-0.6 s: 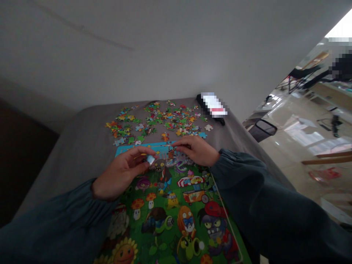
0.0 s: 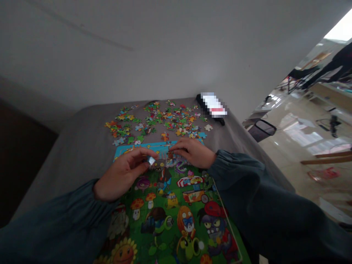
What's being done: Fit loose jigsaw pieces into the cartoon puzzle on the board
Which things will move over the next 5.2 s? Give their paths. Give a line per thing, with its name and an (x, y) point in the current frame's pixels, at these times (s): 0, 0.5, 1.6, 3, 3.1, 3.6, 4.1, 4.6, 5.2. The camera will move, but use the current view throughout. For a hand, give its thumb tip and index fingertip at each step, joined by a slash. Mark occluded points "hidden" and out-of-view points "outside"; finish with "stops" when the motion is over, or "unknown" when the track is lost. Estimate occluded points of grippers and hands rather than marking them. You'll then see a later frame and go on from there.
light blue jigsaw piece: (151, 161) (151, 160) (165, 163) (172, 141) (172, 141) (175, 143) (175, 143) hidden hidden
left hand: (154, 163)/(158, 159) (155, 164)/(157, 159) (164, 169)/(162, 162) (166, 182)/(172, 170) stops
right hand: (174, 151)/(169, 153) (176, 157)/(175, 158) (165, 168)/(161, 162) (174, 144)/(165, 136) (173, 143)/(167, 139) (169, 145)/(169, 142) (170, 152)/(167, 151) (183, 147)/(167, 146) (183, 151)/(165, 144)

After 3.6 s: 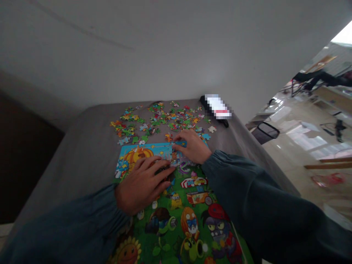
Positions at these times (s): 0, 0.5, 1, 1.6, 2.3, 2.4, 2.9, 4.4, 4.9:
left hand: (170, 182)/(176, 170) (169, 182)/(176, 170) (169, 183)/(176, 170) (169, 183)/(176, 170) (170, 183)/(176, 170) (167, 180)/(175, 167) (122, 142)/(124, 137) (149, 132)/(150, 125) (147, 133)/(149, 125)
right hand: (174, 146)/(173, 143) (174, 152)/(171, 152) (187, 148)/(171, 146) (187, 152)/(169, 144) (184, 153)/(169, 148) (185, 151)/(170, 144) (192, 141)/(179, 137) (193, 136)/(188, 130) (201, 133)/(193, 121)

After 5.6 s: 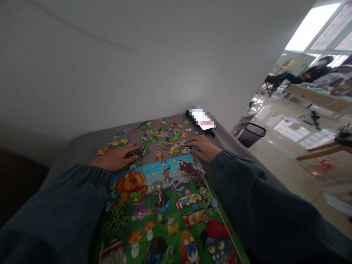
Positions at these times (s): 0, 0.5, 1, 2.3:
right hand: (190, 150)/(186, 147) (194, 139)/(195, 139) (183, 142)/(181, 140) (166, 141)/(163, 142)

